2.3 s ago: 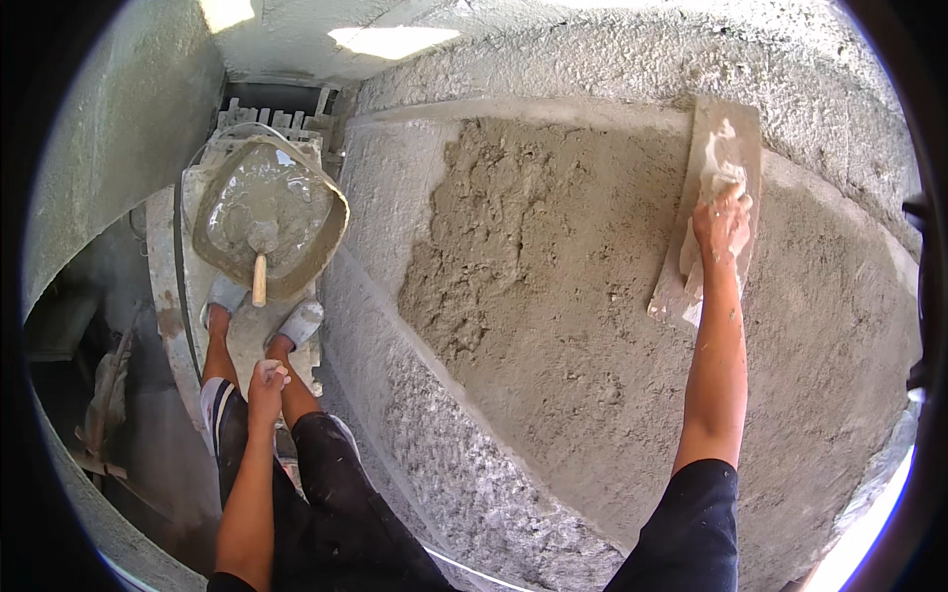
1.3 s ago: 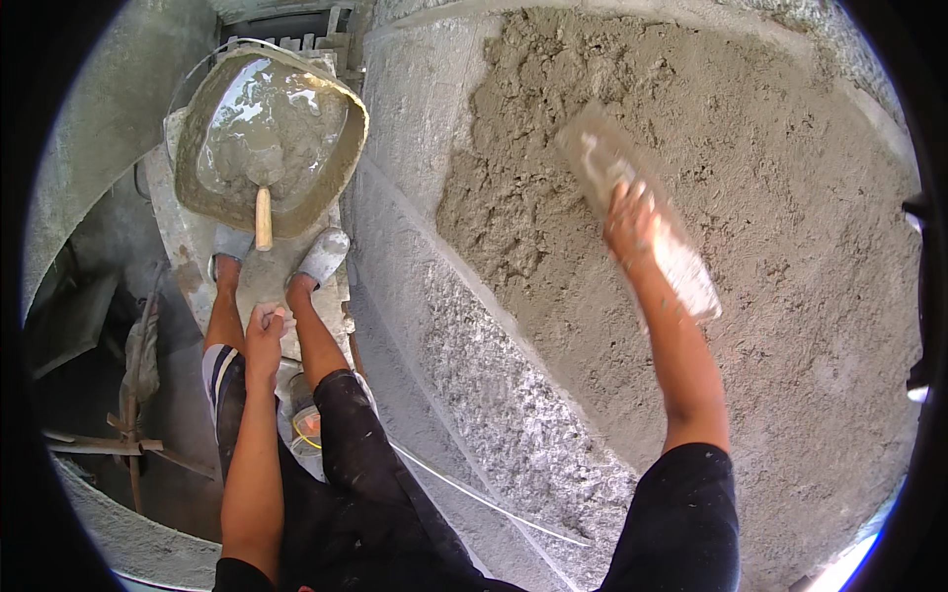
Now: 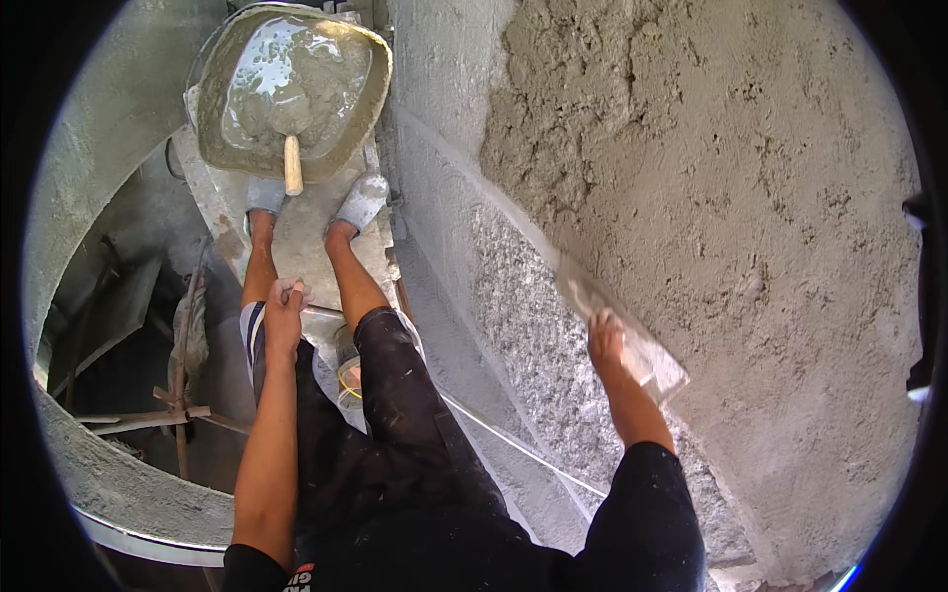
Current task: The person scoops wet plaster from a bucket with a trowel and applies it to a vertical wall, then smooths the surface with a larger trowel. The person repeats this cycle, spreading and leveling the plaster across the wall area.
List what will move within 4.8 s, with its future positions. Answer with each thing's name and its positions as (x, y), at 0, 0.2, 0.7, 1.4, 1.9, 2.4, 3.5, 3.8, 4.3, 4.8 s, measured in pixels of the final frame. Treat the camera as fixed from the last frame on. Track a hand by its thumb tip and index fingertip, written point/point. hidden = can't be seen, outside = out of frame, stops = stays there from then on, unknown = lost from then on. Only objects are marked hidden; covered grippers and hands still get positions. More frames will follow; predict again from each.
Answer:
large rectangular plastering float: (619, 332) (626, 355) (801, 229) (824, 287) (659, 376) (639, 358) (498, 363) (540, 382) (621, 344) (618, 355)
left hand: (297, 283)/(298, 281) (287, 289)/(289, 286) (235, 252)/(237, 251) (234, 237)/(233, 230) (149, 326)/(153, 315) (208, 324)/(208, 304) (122, 416)/(119, 404) (108, 362)/(100, 340) (112, 425)/(101, 408) unknown
right hand: (598, 331)/(600, 314) (598, 351)/(600, 339) (776, 245)/(803, 220) (804, 274)/(825, 258) (631, 368)/(637, 352) (618, 358)/(624, 337) (487, 388)/(508, 378) (535, 379)/(528, 385) (613, 331)/(593, 358) (632, 358)/(594, 363)

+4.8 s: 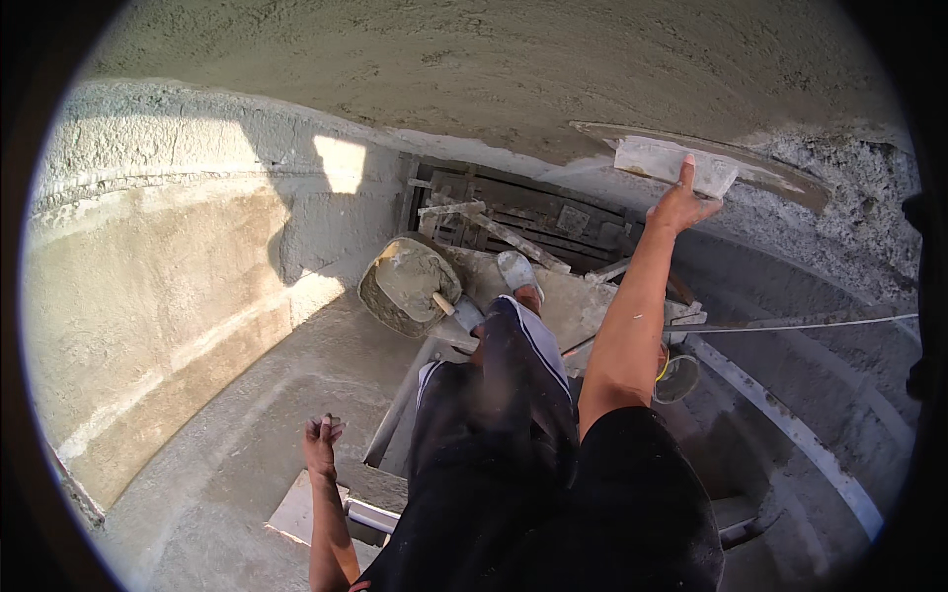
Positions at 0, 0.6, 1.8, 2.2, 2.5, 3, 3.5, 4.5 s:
large rectangular plastering float: (689, 160) (567, 81) (259, 57) (471, 72) (431, 192) (398, 363) (423, 399) (446, 427)
left hand: (328, 417)/(330, 415) (347, 438)/(351, 437) (447, 429)/(451, 427) (459, 432)/(462, 429) (465, 390)/(469, 386) (399, 407)/(409, 384) (424, 421)/(427, 417) (446, 445)/(446, 448)
right hand: (679, 151)/(701, 188) (580, 88)/(606, 103) (242, 61)/(230, 52) (462, 100)/(440, 84) (450, 212)/(431, 172) (391, 366)/(409, 336) (482, 295)/(488, 286) (433, 278)/(438, 272)

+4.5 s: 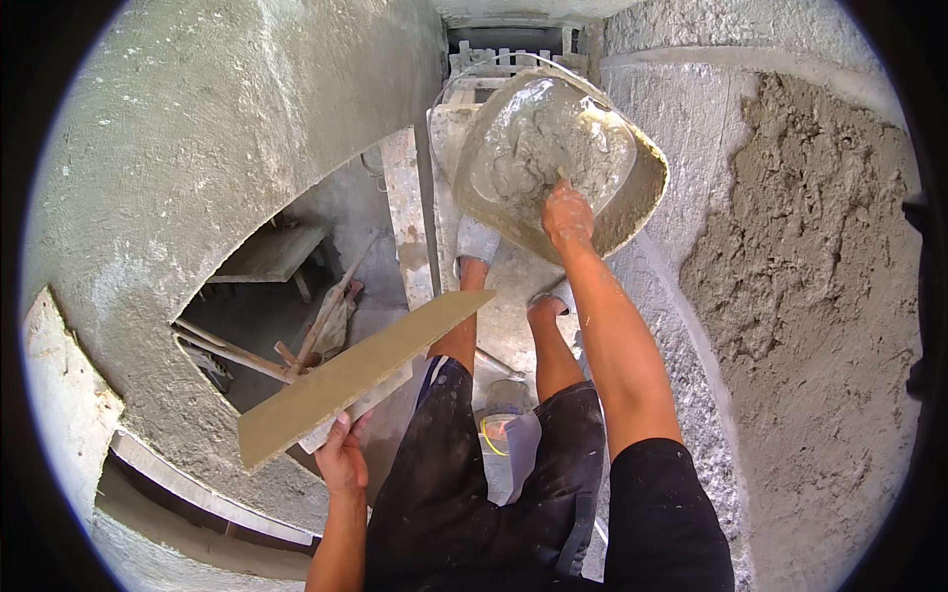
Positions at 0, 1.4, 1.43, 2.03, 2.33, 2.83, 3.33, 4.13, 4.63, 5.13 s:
small pointed trowel with wooden handle: (551, 172) (603, 149) (599, 150) (537, 191) (565, 165) (551, 175) (552, 185) (596, 164) (560, 176) (546, 185)
right hand: (565, 192)/(570, 191) (584, 178)/(595, 183) (581, 181)/(592, 186) (551, 207)/(556, 208) (559, 201)/(563, 203) (566, 190)/(572, 185) (556, 204)/(560, 200) (578, 195)/(587, 197) (575, 198)/(584, 196) (554, 219)/(571, 212)

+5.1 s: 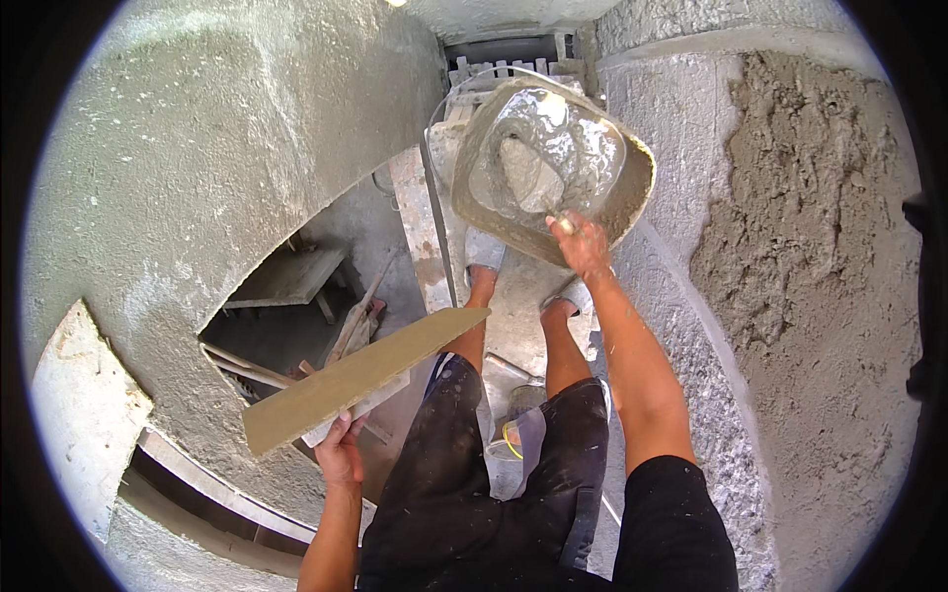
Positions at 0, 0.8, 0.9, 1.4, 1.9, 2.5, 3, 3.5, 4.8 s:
large rectangular plastering float: (357, 377) (325, 352) (330, 369) (356, 451) (328, 415) (324, 395) (349, 410) (385, 469) (381, 471)
small pointed trowel with wooden handle: (539, 189) (712, 390) (723, 446) hidden (613, 313) (543, 182) (648, 317) (822, 468) (817, 356)
left hand: (344, 416)/(329, 396) (292, 405)/(287, 374) (306, 420)/(299, 389) (346, 483)/(328, 453) (316, 458)/(301, 427) (311, 441)/(302, 420) (325, 459)/(318, 429) (370, 504)/(352, 477) (367, 508)/(348, 478)
right hand: (551, 221)/(568, 214) (688, 453)/(711, 426) (704, 497)/(726, 470) (821, 560)/(824, 545) (618, 362)/(635, 339) (548, 202)/(556, 198) (634, 380)/(658, 356) (791, 501)/(790, 484) (800, 388)/(805, 382)

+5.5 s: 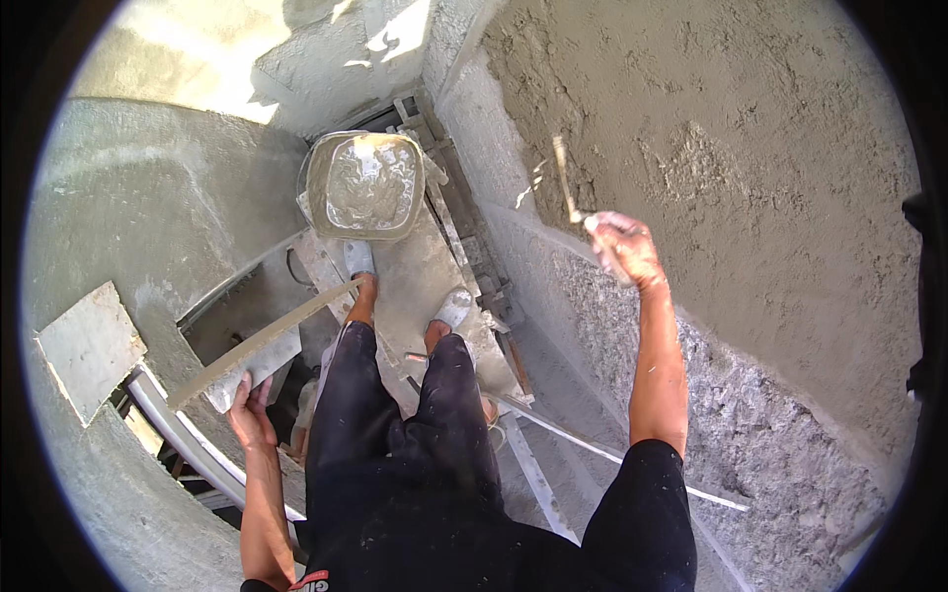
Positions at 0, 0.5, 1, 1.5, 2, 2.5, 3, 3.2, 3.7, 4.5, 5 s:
large rectangular plastering float: (253, 348) (244, 344) (245, 368) (256, 353) (270, 370) (277, 406) (288, 412) (288, 404) (283, 408) (282, 425) (292, 384)
small pointed trowel with wooden handle: (567, 192) (414, 217) (376, 192) (407, 225) (703, 262) (628, 192) (701, 186) (741, 214) (634, 260) (664, 152) (726, 216)
left hand: (245, 379)/(237, 368) (237, 374)/(234, 368) (238, 393)/(231, 389) (240, 391)/(245, 380) (265, 403)/(257, 390) (279, 441)/(268, 427) (290, 443)/(276, 429) (289, 437)/(276, 422) (287, 441)/(273, 426) (290, 457)/(271, 439) (294, 415)/(279, 395)
right hand: (603, 227)/(603, 225) (433, 241)/(448, 232) (376, 205)/(383, 204) (428, 265)/(443, 246) (693, 318)/(691, 308) (637, 225)/(652, 213) (712, 229)/(716, 226) (745, 262)/(754, 253) (677, 301)/(667, 290) (667, 193)/(678, 187) (721, 272)/(738, 259)

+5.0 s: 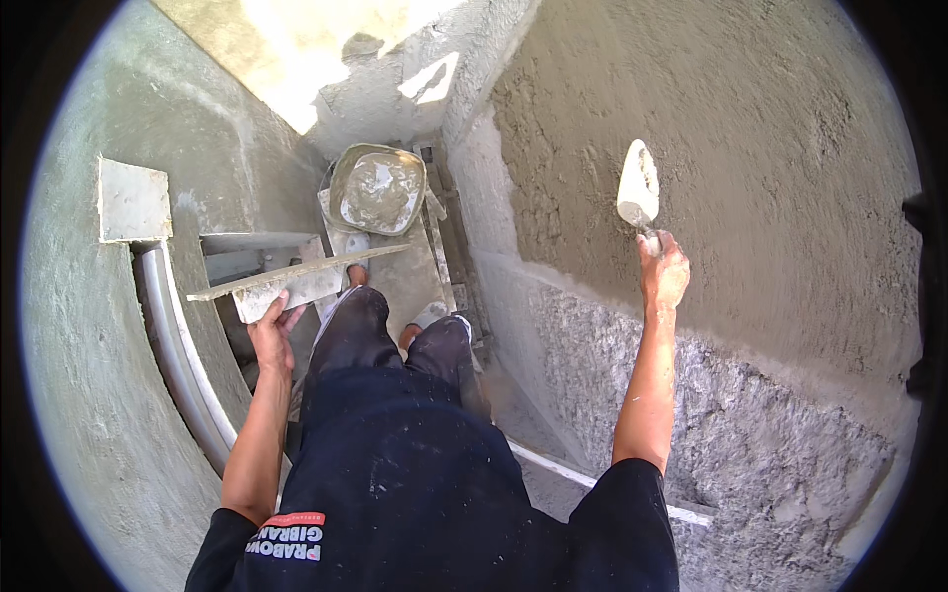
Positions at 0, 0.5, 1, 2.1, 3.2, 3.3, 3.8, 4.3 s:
large rectangular plastering float: (287, 275) (251, 281) (258, 261) (268, 274) (248, 290) (249, 295) (272, 274) (293, 280)
small pointed trowel with wooden handle: (640, 194) (634, 119) (396, 219) (372, 173) (385, 205) (372, 209) (417, 206) (619, 257)
left hand: (280, 296)/(273, 286) (244, 300)/(232, 293) (246, 275)/(236, 275) (255, 287)/(245, 288) (236, 304)/(234, 304) (234, 310)/(234, 310) (256, 293)/(251, 286) (284, 298)/(272, 287)
right hand: (640, 238)/(657, 231) (618, 161)/(623, 164) (407, 230)/(420, 229) (403, 194)/(410, 188) (383, 214)/(388, 216) (380, 220)/(388, 219) (427, 240)/(443, 230) (607, 296)/(609, 294)

